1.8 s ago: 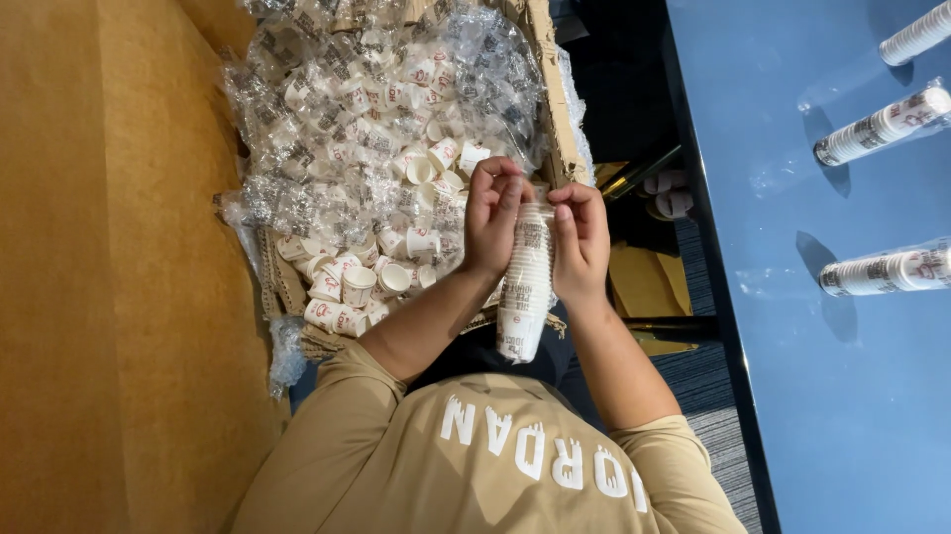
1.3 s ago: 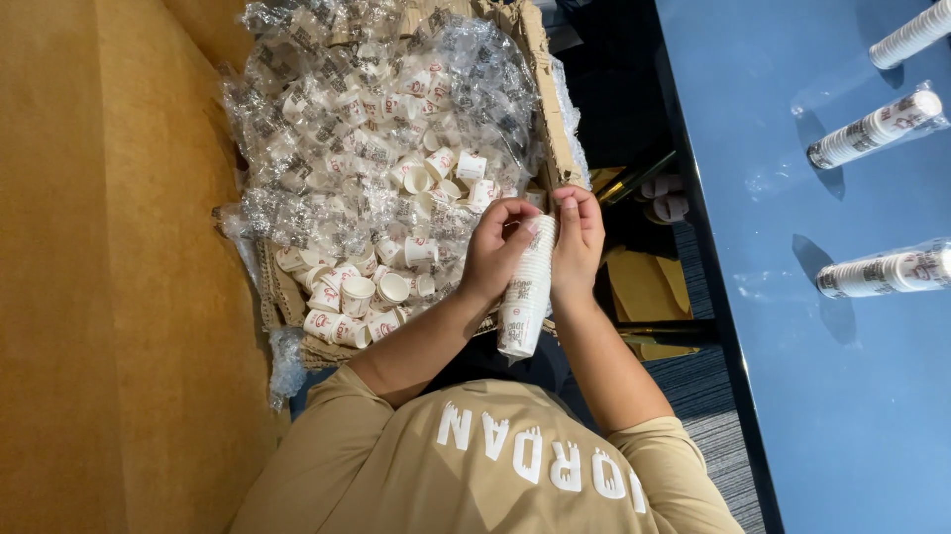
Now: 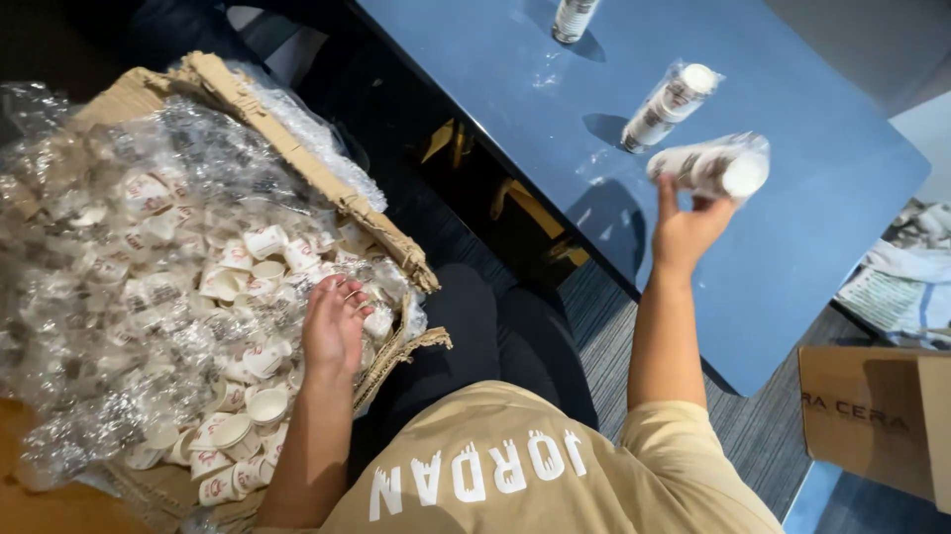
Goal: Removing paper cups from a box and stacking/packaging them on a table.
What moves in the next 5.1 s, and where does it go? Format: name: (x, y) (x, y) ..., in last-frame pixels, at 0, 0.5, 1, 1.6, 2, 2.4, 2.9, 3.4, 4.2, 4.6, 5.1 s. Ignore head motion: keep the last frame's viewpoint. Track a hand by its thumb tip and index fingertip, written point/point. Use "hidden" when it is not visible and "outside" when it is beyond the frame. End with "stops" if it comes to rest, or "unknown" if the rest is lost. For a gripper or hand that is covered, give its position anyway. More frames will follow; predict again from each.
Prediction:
plastic-wrapped stack of paper cups: (710, 166) (698, 129) (615, 165) stops
stack of white paper cups: hidden hidden hidden (281, 249) (348, 269) (352, 267) (359, 286) (355, 281) (359, 280) (349, 310) (355, 292)
white paper cup with red print: hidden hidden hidden hidden (279, 262) (279, 262) (279, 262) (283, 263) (336, 286) hidden hidden
left hand: (332, 287)/(340, 279) (331, 286)/(340, 279) (282, 309)/(271, 303) (268, 330)/(253, 325) (259, 280)/(253, 271) (266, 283)/(254, 270) (344, 284)/(316, 256) (283, 256)/(274, 244) (332, 293)/(327, 281) (268, 254)/(263, 243) (274, 247)/(246, 238)
right hand: (664, 174)/(713, 160) (652, 155)/(707, 132) (616, 199)/(636, 168) (311, 279)/(297, 240) (361, 264)/(359, 254) (360, 270)/(355, 250) (359, 293)/(350, 274) (362, 287)/(357, 266) (362, 282)/(362, 263) (353, 327)/(330, 300) (354, 308)/(341, 271)

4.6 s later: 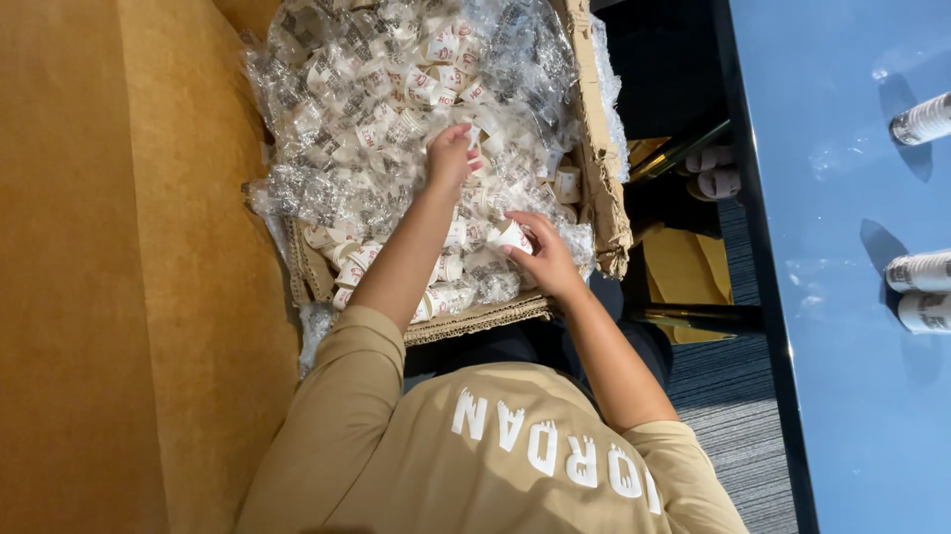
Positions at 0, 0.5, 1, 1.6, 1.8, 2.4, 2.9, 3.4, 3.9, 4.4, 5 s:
stack of white paper cups: (513, 237) (527, 225) (528, 228) (512, 236) (515, 233) (527, 223) (519, 232) (502, 229) (513, 229) (501, 230) (500, 230)
white paper cup with red print: (470, 133) (479, 126) (514, 217) hidden hidden hidden hidden hidden hidden hidden hidden
white paper cup with red print: hidden hidden hidden hidden hidden (473, 169) (513, 226) hidden hidden hidden hidden
white paper cup with red print: hidden hidden hidden hidden hidden hidden (408, 123) (415, 123) (500, 217) hidden hidden
left hand: (470, 136)/(472, 124) (486, 136)/(472, 112) (518, 204)/(520, 175) (410, 112)/(416, 112) (419, 130)/(424, 133) (472, 193)/(464, 170) (507, 234)/(512, 218) (423, 139)/(401, 113) (491, 222)/(492, 213) (465, 169)/(462, 161) (430, 143)/(430, 134)
right hand: (504, 253)/(505, 218) (516, 239)/(529, 199) (520, 242)/(535, 205) (504, 250)/(513, 215) (507, 249)/(516, 213) (518, 238)/(538, 204) (507, 249)/(527, 204) (500, 249)/(513, 207) (503, 246)/(518, 203) (498, 252)/(504, 208) (495, 250)/(506, 205)

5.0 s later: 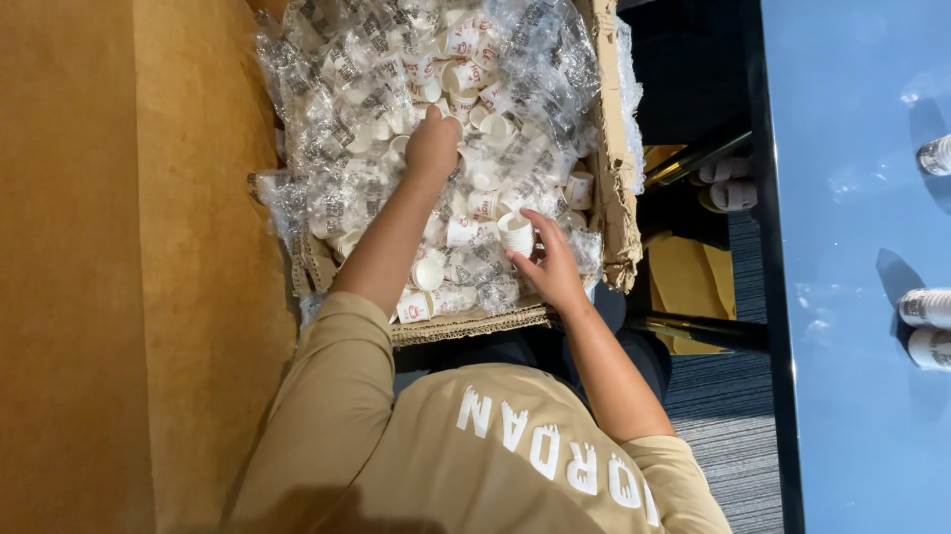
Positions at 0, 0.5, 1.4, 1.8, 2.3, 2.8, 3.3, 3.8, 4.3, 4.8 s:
stack of white paper cups: (516, 234) (518, 232) (527, 245) (517, 238) (519, 232) (523, 237) (512, 229) (516, 227) (542, 203) (499, 208)
white paper cup with red print: hidden hidden (481, 178) (487, 175) (478, 181) (519, 227) hidden hidden hidden hidden
left hand: (448, 140)/(450, 131) (463, 165)/(456, 143) (528, 236)/(533, 205) (480, 193)/(483, 161) (484, 188)/(477, 153) (530, 245)/(523, 197) (415, 297)/(384, 231) (462, 171)/(468, 137) (404, 256)/(417, 237) (430, 262)/(445, 223)
right hand: (509, 254)/(523, 210) (511, 253)/(527, 209) (512, 258)/(540, 208) (510, 262)/(527, 213) (506, 263)/(540, 204) (509, 264)/(542, 205) (498, 259)/(524, 199) (500, 254)/(528, 195) (509, 231)/(563, 178) (480, 231)/(520, 181)

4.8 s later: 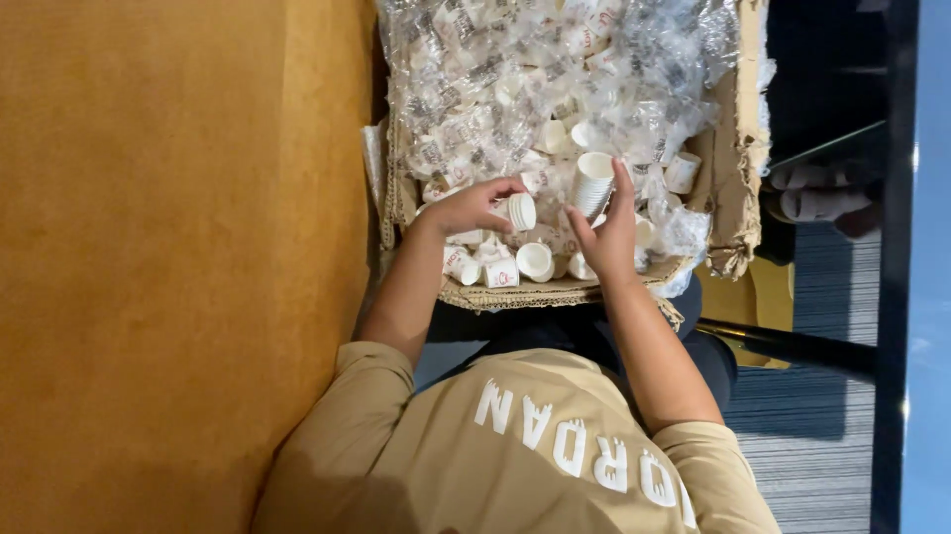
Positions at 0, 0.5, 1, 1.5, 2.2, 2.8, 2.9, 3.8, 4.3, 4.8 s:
stack of white paper cups: (591, 185) (530, 217) (579, 200) (570, 203) (532, 224) (566, 209) (569, 206) (570, 203) (531, 222) (527, 232)
few nested paper cups: (516, 212) (524, 191) hidden hidden hidden hidden hidden hidden hidden hidden
white paper cup with red print: hidden hidden hidden hidden hidden hidden hidden (482, 171) (515, 176) (526, 214)
left hand: (512, 234)/(529, 198) (528, 214)/(519, 178) (521, 225)/(526, 172) (519, 211)/(511, 190) (520, 217)/(510, 212) (504, 207)/(506, 191) (508, 202)/(507, 187) (468, 157)/(459, 155) (502, 159)/(493, 158) (529, 204)/(529, 193)
right hand: (567, 208)/(619, 160) (518, 252)/(562, 186) (552, 223)/(617, 173) (544, 229)/(603, 176) (517, 259)/(569, 193) (540, 237)/(606, 184) (540, 235)/(608, 182) (542, 230)/(609, 178) (518, 256)/(558, 191) (515, 267)/(548, 206)

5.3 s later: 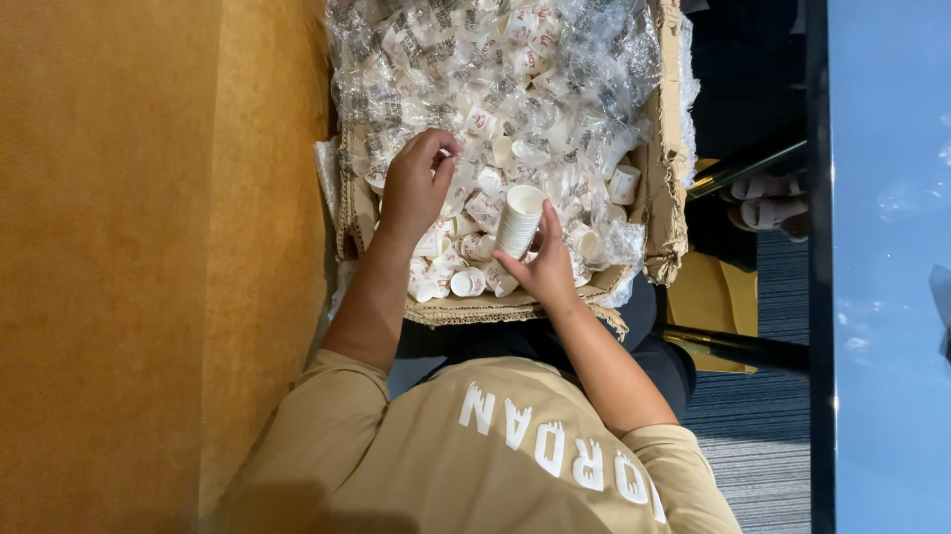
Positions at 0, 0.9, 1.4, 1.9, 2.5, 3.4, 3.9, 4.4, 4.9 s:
stack of white paper cups: (519, 223) (627, 142) (665, 146) (642, 188) (588, 190) (547, 203) (545, 213) (541, 238) (550, 235)
clear printed plastic sleeve: hidden (528, 211) (569, 204) (558, 216) (547, 225) (553, 240) (544, 241) (537, 264) (552, 254)
left hand: (453, 159)/(454, 148) (525, 176)/(531, 164) (563, 256)/(556, 201) (575, 237)/(549, 191) (575, 237)/(543, 163) (536, 215)/(545, 153) (523, 238)/(513, 176) (530, 255)/(525, 202) (545, 228)/(540, 222)
right hand: (496, 255)/(551, 201) (574, 173)/(708, 129) (604, 175)/(748, 147) (592, 210)/(737, 195) (595, 216)/(664, 173) (580, 216)/(610, 182) (578, 228)/(612, 214) (552, 252)/(565, 226) (578, 243)/(602, 217)

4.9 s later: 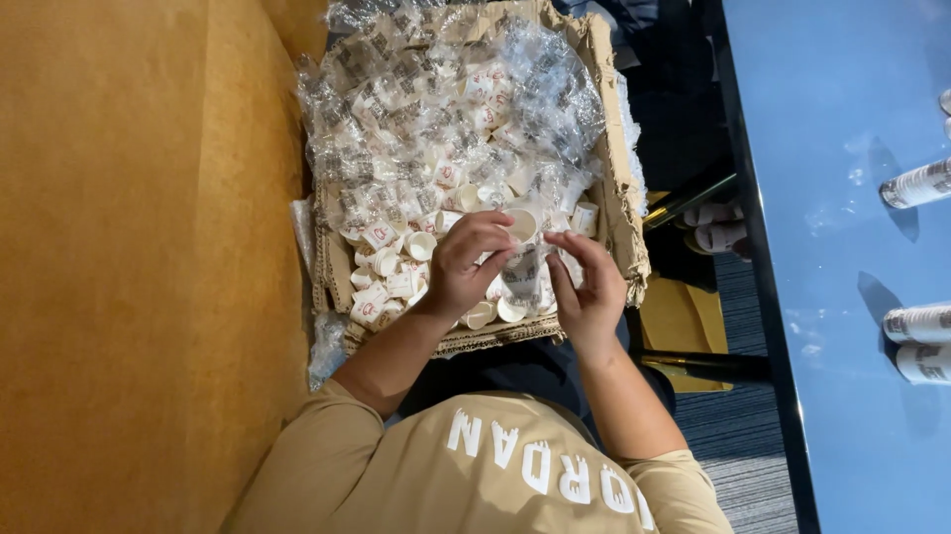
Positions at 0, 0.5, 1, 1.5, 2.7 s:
stack of white paper cups: (520, 255) (521, 270) (514, 281) (515, 298) (550, 314)
clear printed plastic sleeve: (523, 273) (522, 277) (514, 278) (515, 289) (550, 309)
left hand: (515, 250)/(510, 244) (507, 241)/(507, 235) (488, 235)/(488, 232) (496, 243)/(489, 242) (561, 290)/(555, 283)
right hand: (546, 261)/(565, 234) (537, 258)/(558, 230) (526, 277)/(553, 248) (528, 277)/(559, 243) (585, 302)/(594, 277)

